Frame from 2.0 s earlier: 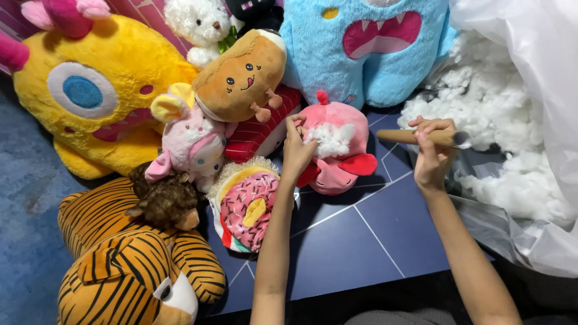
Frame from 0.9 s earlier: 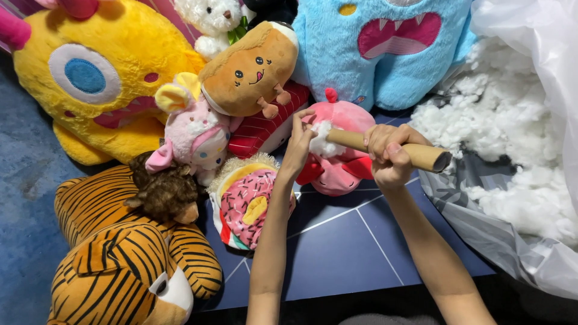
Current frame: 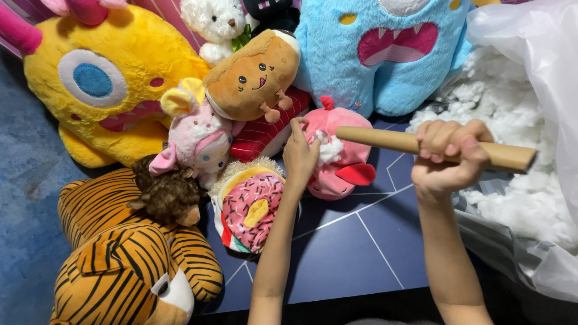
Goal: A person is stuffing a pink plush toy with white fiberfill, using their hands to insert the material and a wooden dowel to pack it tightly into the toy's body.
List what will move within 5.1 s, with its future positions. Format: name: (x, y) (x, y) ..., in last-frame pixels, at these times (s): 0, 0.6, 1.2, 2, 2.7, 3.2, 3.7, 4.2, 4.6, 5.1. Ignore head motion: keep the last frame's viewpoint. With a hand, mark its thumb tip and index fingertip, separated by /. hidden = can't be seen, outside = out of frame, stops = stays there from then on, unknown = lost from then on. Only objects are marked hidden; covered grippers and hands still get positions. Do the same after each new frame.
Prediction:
wooden dowel: (432, 145) (390, 148) (386, 144) (365, 157) (393, 171) (349, 180) (360, 201) (345, 177) (386, 157) (360, 164)
left hand: (316, 138)/(306, 125) (317, 139)/(312, 118) (326, 145)/(319, 119) (318, 141)/(311, 119) (326, 142)/(316, 123) (328, 164)/(329, 139) (336, 154)/(328, 136) (331, 167)/(328, 145) (331, 153)/(325, 136) (329, 153)/(323, 134)
right hand: (463, 138)/(453, 153) (398, 138)/(394, 156) (395, 129)/(390, 149) (363, 154)/(363, 166) (400, 175)/(401, 188) (329, 183)/(337, 193) (341, 224)/(351, 230) (324, 182)/(334, 188) (380, 154)/(377, 167) (348, 162)/(352, 173)

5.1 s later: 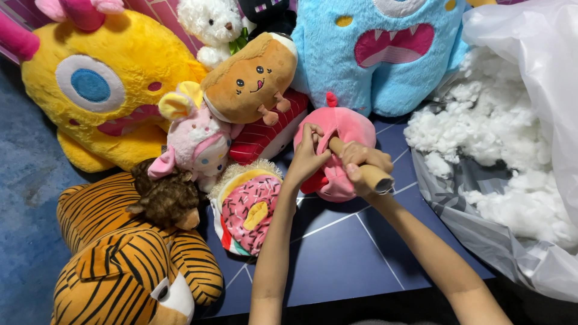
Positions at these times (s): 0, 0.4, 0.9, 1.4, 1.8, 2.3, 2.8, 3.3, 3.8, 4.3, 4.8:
wooden dowel: (358, 163) (355, 173) (361, 179) (358, 181) (423, 144) (392, 157) (392, 164) stops
left hand: (327, 153)/(321, 135) (328, 168)/(326, 148) (327, 152)/(323, 137) (329, 152)/(324, 136) (328, 142)/(323, 134) (325, 137)/(324, 137) (329, 140)/(326, 136) (331, 142)/(324, 139) (329, 145)/(320, 145) (332, 149)/(322, 152) (333, 147)/(324, 150)
right hand: (346, 161)/(349, 172) (337, 165)/(339, 173) (351, 177)/(353, 186) (350, 172)/(349, 181) (420, 130)/(420, 142) (382, 167)/(383, 154) (394, 171)/(383, 163) (353, 141)/(360, 136) (356, 138)/(357, 132) (354, 142)/(356, 139) (415, 150)/(422, 118)

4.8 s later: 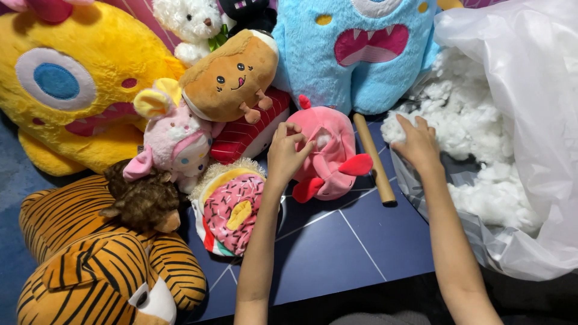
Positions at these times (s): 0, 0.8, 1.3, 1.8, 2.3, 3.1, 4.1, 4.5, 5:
white fiberfill clump: (403, 128) (409, 98) (365, 112) (345, 123) (351, 124) (354, 125) (349, 134) (339, 134) (319, 144)
left hand: (314, 144)/(306, 148) (309, 140)/(305, 147) (312, 141)/(312, 138) (305, 144)/(306, 141) (316, 141)/(319, 140) (309, 142)/(303, 139) (310, 142)/(304, 137) (310, 142)/(305, 136) (300, 136)/(303, 136)
right hand: (393, 146)/(398, 116) (416, 98)/(425, 89) (379, 123)/(370, 110) (318, 153)/(308, 135) (322, 147)/(318, 130) (313, 144)/(311, 137) (398, 110)/(383, 107) (345, 123)/(354, 94) (323, 160)/(312, 147)

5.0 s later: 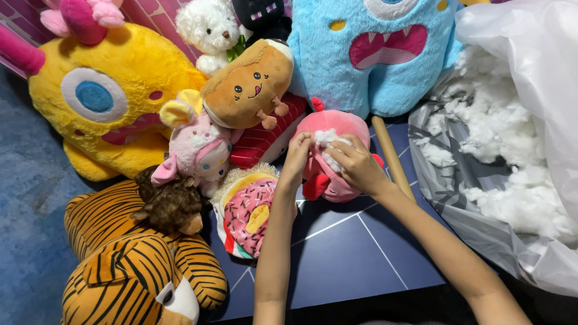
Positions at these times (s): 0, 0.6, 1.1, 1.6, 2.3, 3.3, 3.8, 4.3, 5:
left hand: (314, 140)/(317, 140) (319, 144)/(315, 140) (320, 148)/(314, 140) (319, 144)/(310, 139) (321, 152)/(315, 137) (317, 147)/(312, 137) (314, 148)/(310, 138) (319, 150)/(311, 141) (313, 143)/(309, 135)
right hand: (338, 163)/(325, 151) (331, 155)/(333, 134) (323, 147)/(320, 139) (339, 148)/(350, 114) (325, 153)/(323, 145) (319, 147)/(321, 143) (323, 146)/(318, 126) (323, 139)/(322, 134) (326, 140)/(322, 136)

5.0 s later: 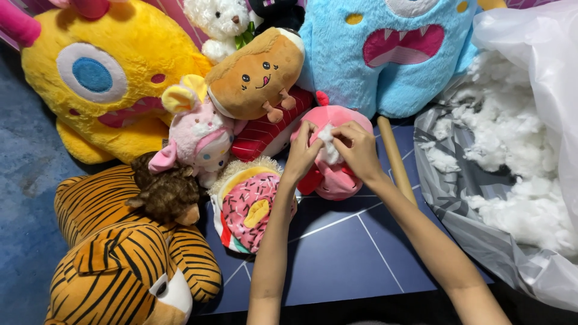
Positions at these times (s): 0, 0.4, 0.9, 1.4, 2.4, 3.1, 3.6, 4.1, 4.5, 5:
white fiberfill clump: (330, 144) (334, 145) (332, 149) (336, 153) (336, 140) (336, 136) (340, 137) (342, 134) hidden hidden
left hand: (321, 140)/(317, 132) (326, 140)/(316, 135) (325, 147)/(320, 139) (329, 142)/(322, 144) (332, 142)/(322, 138) (338, 140)/(324, 141) (335, 137)/(324, 144) (337, 140)/(328, 142) (336, 136)/(331, 137) (340, 144)/(327, 148)
right hand: (334, 138)/(330, 133) (351, 127)/(358, 115) (335, 139)/(343, 129) (344, 139)/(342, 126) (341, 137)/(342, 127) (341, 137)/(347, 126) (346, 141)/(348, 131) (352, 125)/(353, 124) (343, 134)/(350, 117) (352, 130)/(355, 124)

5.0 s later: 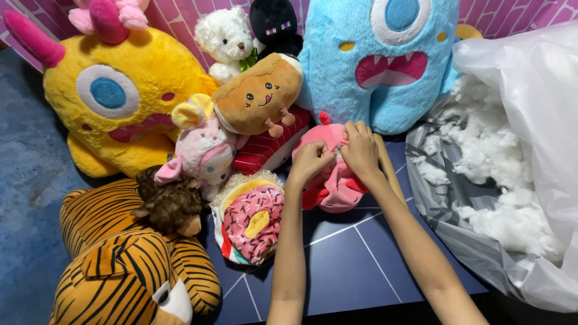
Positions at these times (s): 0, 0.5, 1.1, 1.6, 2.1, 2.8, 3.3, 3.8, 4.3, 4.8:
left hand: (335, 157)/(323, 161) (337, 159)/(329, 158) (342, 153)/(338, 156) (345, 157)/(337, 156) (341, 160)/(335, 157) (340, 158)/(334, 155) (344, 156)/(337, 154) (340, 158)/(333, 155) stops
right hand: (346, 145)/(349, 139) (345, 143)/(350, 139) (349, 164)/(351, 133) (354, 154)/(355, 131) (350, 150)/(356, 134) (352, 139)/(354, 133) (350, 139)/(354, 137) (362, 150)/(356, 139) (361, 152)/(362, 142) (404, 148)/(397, 133)

